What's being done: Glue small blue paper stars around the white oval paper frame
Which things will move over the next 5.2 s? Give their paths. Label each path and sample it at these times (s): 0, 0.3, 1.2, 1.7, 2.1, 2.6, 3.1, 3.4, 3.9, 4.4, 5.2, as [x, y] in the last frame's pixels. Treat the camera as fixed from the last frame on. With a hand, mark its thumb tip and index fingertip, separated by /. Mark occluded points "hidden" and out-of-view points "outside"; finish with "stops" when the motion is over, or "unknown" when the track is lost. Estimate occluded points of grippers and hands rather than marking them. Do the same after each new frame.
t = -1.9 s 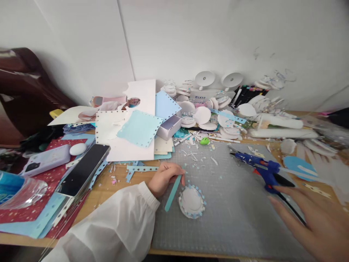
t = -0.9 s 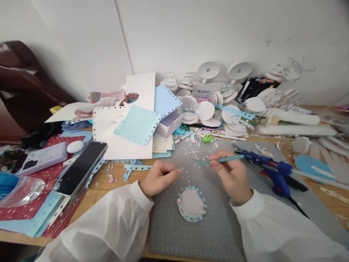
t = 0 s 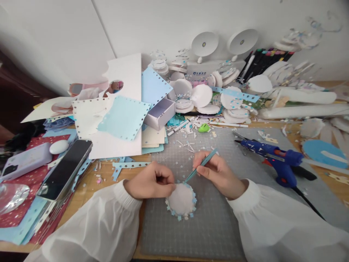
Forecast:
teal tweezers: [201, 166] [201, 165] [200, 165] [199, 166] [199, 166] [212, 169] [215, 199] [213, 197] [210, 196] [211, 184] [199, 169]
right hand: [197, 167]/[197, 170] [194, 167]/[194, 169] [193, 168]/[193, 170] [194, 166]/[193, 168] [193, 168]/[193, 168] [203, 173]/[201, 174] [200, 193]/[195, 196] [200, 192]/[194, 195] [198, 193]/[193, 197] [197, 186]/[194, 185] [194, 168]/[194, 169]

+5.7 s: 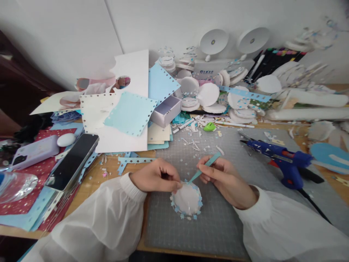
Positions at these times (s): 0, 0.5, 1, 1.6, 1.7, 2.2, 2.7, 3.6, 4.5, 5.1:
teal tweezers: [206, 167] [213, 156] [229, 151] [221, 161] [221, 161] [215, 170] [213, 147] [211, 146] [221, 156] [216, 162]
left hand: [183, 188]/[176, 193] [182, 188]/[175, 194] [185, 189]/[178, 193] [182, 166]/[164, 187] [179, 160]/[163, 186] [175, 162]/[163, 186] [175, 164]/[164, 187] [180, 160]/[176, 178] [183, 161]/[184, 166] [184, 166]/[183, 167]
right hand: [200, 166]/[200, 167] [208, 155]/[209, 156] [216, 150]/[225, 150] [208, 158]/[214, 162] [208, 159]/[214, 163] [201, 169]/[207, 172] [202, 144]/[205, 146] [202, 144]/[205, 147] [207, 155]/[218, 157] [207, 163]/[218, 163]

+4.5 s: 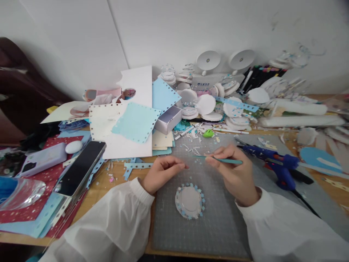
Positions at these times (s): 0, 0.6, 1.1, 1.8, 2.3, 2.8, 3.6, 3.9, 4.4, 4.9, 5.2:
teal tweezers: [220, 159] [217, 165] [215, 164] [221, 169] [191, 181] [170, 184] [168, 191] [168, 197] stops
blue hot glue gun: [273, 159] [273, 159] [273, 159] [273, 159] [273, 159] [273, 159] [247, 156] [228, 161] [223, 162] stops
small blue paper star: [187, 167] [188, 165] [186, 167] [191, 159] [175, 154] [176, 155] [180, 162] [183, 167] stops
left hand: [187, 165]/[188, 169] [188, 169]/[187, 171] [188, 171]/[185, 173] [190, 170]/[190, 175] [184, 161]/[174, 175] [179, 161]/[174, 174] [181, 171]/[175, 183] [184, 177]/[176, 188] [184, 177]/[177, 189] stops
right hand: [209, 159]/[218, 161] [208, 166]/[218, 166] [209, 165]/[217, 165] [208, 170]/[217, 171] [199, 182]/[187, 183] unknown

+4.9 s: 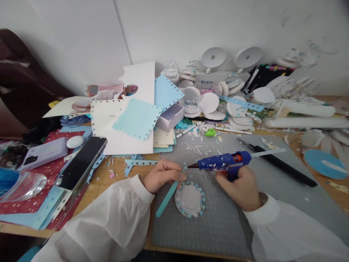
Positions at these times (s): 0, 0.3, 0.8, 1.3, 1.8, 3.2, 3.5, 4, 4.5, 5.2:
teal tweezers: [168, 196] [169, 196] [169, 196] [169, 196] [178, 195] [213, 161] [210, 165] [208, 166] stops
blue hot glue gun: [224, 162] [223, 162] [224, 164] [270, 158] stops
small blue paper star: [185, 167] [185, 167] [185, 167] [183, 167] [183, 163] [194, 175] [194, 181] [192, 184] stops
left hand: [186, 177]/[177, 187] [186, 177]/[177, 187] [186, 178]/[177, 188] [186, 177]/[175, 187] [187, 170]/[185, 183] [186, 189]/[180, 192] stops
right hand: [219, 170]/[225, 179] [219, 170]/[225, 179] [219, 169]/[226, 179] [258, 163]/[270, 163] unknown

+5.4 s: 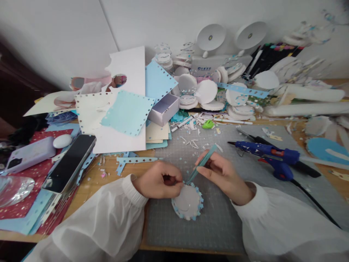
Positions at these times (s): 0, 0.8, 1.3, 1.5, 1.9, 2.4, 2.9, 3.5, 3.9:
teal tweezers: [202, 163] [203, 162] [221, 154] [217, 160] [223, 159] [220, 170] [219, 166] [219, 165] [214, 166]
left hand: [182, 187]/[177, 192] [182, 188]/[176, 192] [184, 189]/[179, 194] [187, 191]/[179, 194] [186, 172]/[177, 184] [185, 168]/[186, 168] [184, 169]/[185, 170] stops
right hand: [197, 167]/[197, 165] [198, 165]/[198, 164] [204, 156]/[211, 155] [204, 158]/[210, 159] [208, 158]/[215, 159] [205, 170]/[214, 172] [207, 166]/[216, 166] [207, 166]/[216, 167] [203, 167]/[212, 167]

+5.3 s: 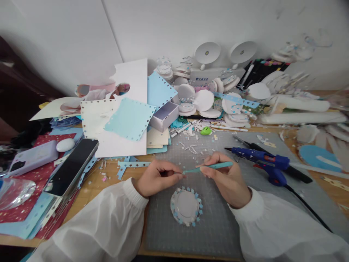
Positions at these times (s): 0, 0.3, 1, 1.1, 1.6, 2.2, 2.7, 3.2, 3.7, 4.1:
teal tweezers: [210, 167] [210, 167] [216, 164] [209, 174] [164, 184] [151, 183] [156, 188] [159, 196] stops
blue hot glue gun: [263, 159] [263, 159] [263, 159] [263, 159] [263, 159] [260, 158] [255, 149] [219, 158] stops
small blue paper star: [184, 172] [184, 172] [186, 162] [183, 167] [163, 150] [166, 155] [171, 159] [178, 168] stops
left hand: [184, 176]/[185, 178] [184, 176]/[184, 178] [184, 172]/[184, 177] [181, 165]/[182, 177] [168, 154]/[166, 168] [167, 158]/[162, 171] [174, 165]/[167, 178] [182, 173]/[170, 187] [184, 177]/[171, 189] [183, 177]/[170, 189]
right hand: [202, 168]/[208, 167] [202, 169]/[208, 167] [205, 165]/[214, 166] [200, 172]/[201, 176] [192, 195]/[182, 191] [263, 180]/[273, 169] [237, 157]/[253, 164] [213, 163]/[215, 164] stops

